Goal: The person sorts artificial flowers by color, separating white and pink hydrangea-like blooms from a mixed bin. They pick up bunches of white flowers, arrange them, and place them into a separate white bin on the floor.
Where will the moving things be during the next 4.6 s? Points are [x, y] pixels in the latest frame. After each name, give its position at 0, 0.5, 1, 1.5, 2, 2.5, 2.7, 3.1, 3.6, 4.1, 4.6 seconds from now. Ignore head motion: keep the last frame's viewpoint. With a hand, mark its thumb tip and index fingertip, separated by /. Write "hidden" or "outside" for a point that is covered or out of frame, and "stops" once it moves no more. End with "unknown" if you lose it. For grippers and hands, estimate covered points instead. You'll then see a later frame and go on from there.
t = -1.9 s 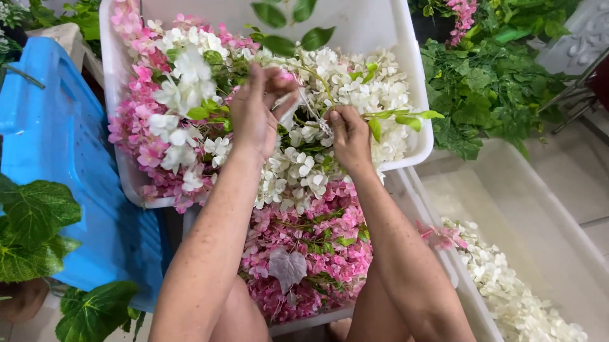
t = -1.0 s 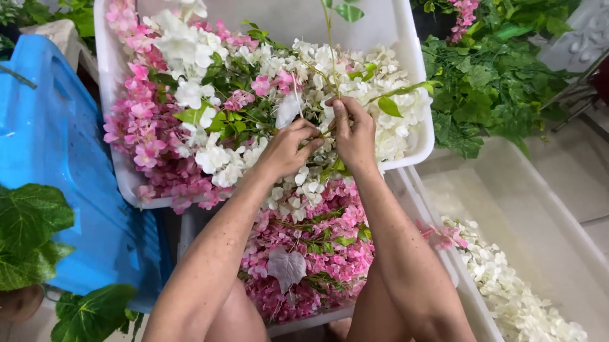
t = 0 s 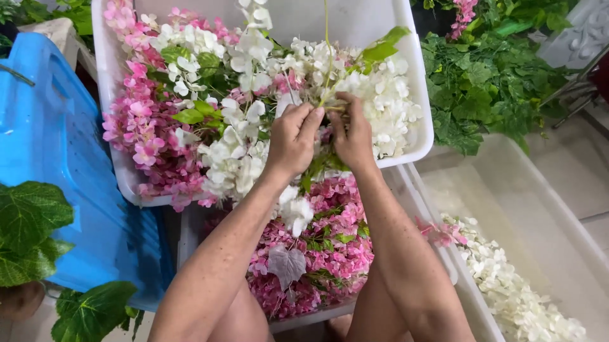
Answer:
white artificial flower spray with green leaves: [314, 95] [306, 83] [305, 78] [308, 86] [326, 93] [320, 89] [316, 90] [315, 94] [309, 86] [321, 93] [325, 90]
left hand: [320, 109]/[318, 135] [304, 83]/[311, 108] [299, 80]/[307, 100] [282, 89]/[295, 104] [323, 120]/[330, 102] [313, 107]/[311, 100] [306, 106]/[303, 99] [305, 103]/[300, 93] [293, 93]/[289, 83] [320, 110]/[313, 90] [328, 127]/[313, 88]
right hand: [332, 112]/[336, 92] [332, 124]/[355, 77] [337, 115]/[349, 80] [331, 112]/[329, 109] [342, 104]/[340, 94] [326, 130]/[328, 123] [331, 129]/[331, 116] [336, 141]/[341, 112] [334, 145]/[334, 107] [335, 130]/[322, 113] [330, 121]/[320, 117]

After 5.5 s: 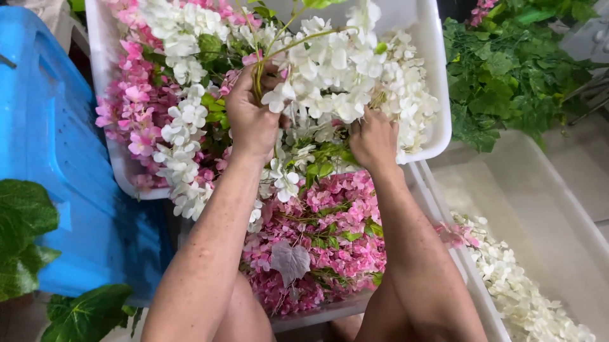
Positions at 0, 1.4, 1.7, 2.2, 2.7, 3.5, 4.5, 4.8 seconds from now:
white artificial flower spray with green leaves: [309, 66] [311, 71] [334, 100] [337, 103] [329, 84] [328, 65] [320, 61] [321, 61]
left hand: [281, 90]/[280, 67] [240, 84]/[244, 86] [302, 100]/[307, 95] [321, 129]/[317, 124] [295, 96]/[293, 108] [304, 82]/[304, 105] [280, 82]/[282, 64] [275, 84]/[273, 70]
right hand: [354, 123]/[357, 116] [375, 118]/[367, 117] [337, 142]/[337, 131] [327, 158]/[327, 151] [342, 134]/[339, 116] [320, 140]/[303, 102] [334, 146]/[318, 129] [339, 147]/[319, 142]

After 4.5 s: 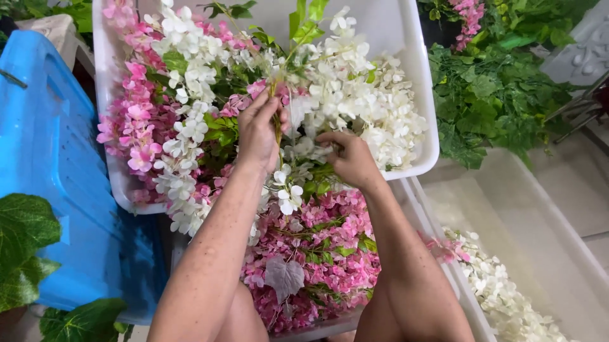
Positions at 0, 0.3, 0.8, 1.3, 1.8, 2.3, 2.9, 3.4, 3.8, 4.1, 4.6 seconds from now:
white artificial flower spray with green leaves: [314, 81] [315, 81] [317, 104] [311, 108] [311, 106] [310, 107] [317, 94] [308, 86] [316, 101] [315, 100] [297, 86]
left hand: [276, 100]/[278, 83] [271, 101]/[270, 88] [281, 125]/[297, 109] [293, 133]/[277, 113] [295, 134]/[282, 115] [294, 132]/[291, 119] [284, 130]/[280, 108] [266, 115]/[250, 80] [287, 113]/[293, 109] [285, 110]/[279, 109] [262, 90]/[254, 97]
right hand: [328, 160]/[312, 144] [332, 160]/[313, 155] [316, 199]/[312, 207] [302, 224]/[294, 228] [297, 174]/[300, 165] [301, 146]/[304, 140] [331, 136]/[327, 128] [348, 136]/[346, 127] [321, 149]/[317, 146] [301, 164]/[298, 157] [303, 158]/[303, 143]

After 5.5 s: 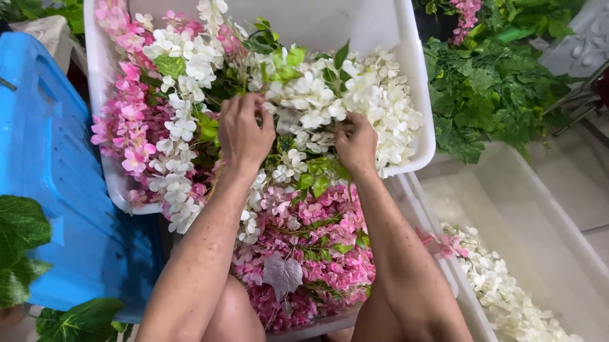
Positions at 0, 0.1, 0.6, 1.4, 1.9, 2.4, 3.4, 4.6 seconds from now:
white artificial flower spray with green leaves: [304, 93] [304, 93] [302, 94] [326, 87] [315, 88] [309, 76] [310, 73] [298, 111]
left hand: [261, 107]/[262, 102] [257, 118]/[250, 107] [264, 115]/[272, 101] [306, 112]/[315, 97] [281, 84]/[284, 98] [256, 63]/[267, 88] [262, 45]/[269, 73] [299, 91]/[258, 51]
right hand: [337, 133]/[343, 116] [344, 140]/[345, 119] [333, 157]/[328, 147] [342, 140]/[340, 120] [344, 121]/[352, 106] [350, 102]/[390, 74] [315, 111]/[333, 78] [347, 68]/[347, 61]

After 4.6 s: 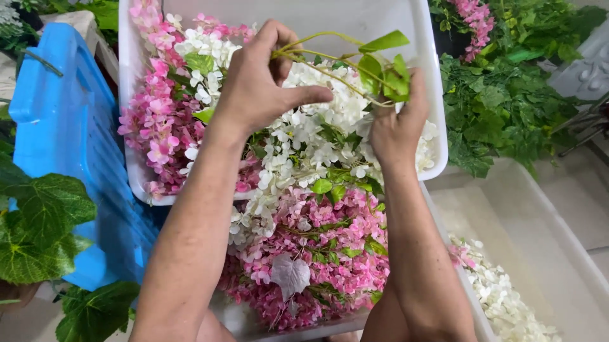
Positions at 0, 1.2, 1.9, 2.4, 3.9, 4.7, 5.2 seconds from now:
white artificial flower spray with green leaves: [328, 114] [338, 103] [306, 85] [293, 82] [313, 95] [327, 103] [322, 94]
left hand: [333, 95]/[295, 56] [353, 123]/[355, 131] [295, 41]/[304, 50] [248, 16]/[258, 32] [299, 82]/[318, 82] [314, 96]/[307, 96] [334, 141]/[341, 128]
right hand: [379, 77]/[379, 71] [368, 73]/[347, 84] [336, 131]/[342, 98] [339, 156]/[373, 111] [323, 136]/[329, 130] [349, 132]/[351, 109] [341, 121]/[344, 94]

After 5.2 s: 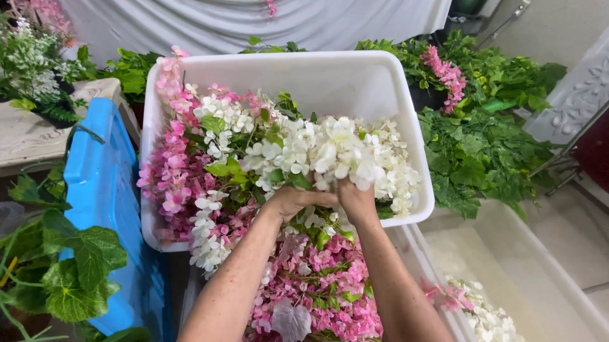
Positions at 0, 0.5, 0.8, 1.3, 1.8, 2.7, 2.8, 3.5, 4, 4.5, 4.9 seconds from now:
white artificial flower spray with green leaves: [319, 154] [311, 153] [304, 147] [295, 134] [289, 135] [293, 146] [290, 143] [312, 179] [330, 193] [345, 193] [345, 190]
left hand: [330, 194]/[336, 181] [320, 185]/[318, 178] [313, 171]/[308, 160] [293, 154]/[295, 139] [286, 138]/[289, 135] [297, 153]/[299, 167] [317, 154]/[310, 167] [346, 201]/[329, 196] [334, 178]/[331, 177] [257, 199]/[294, 163] [276, 186]/[291, 162]
right hand: [336, 174]/[337, 152] [326, 182]/[325, 156] [321, 190]/[336, 152] [320, 199]/[340, 167] [343, 189]/[342, 166] [329, 188]/[331, 181] [322, 197]/[320, 182] [324, 192]/[342, 148] [359, 182]/[361, 163] [374, 182]/[372, 184] [372, 176]/[373, 165]

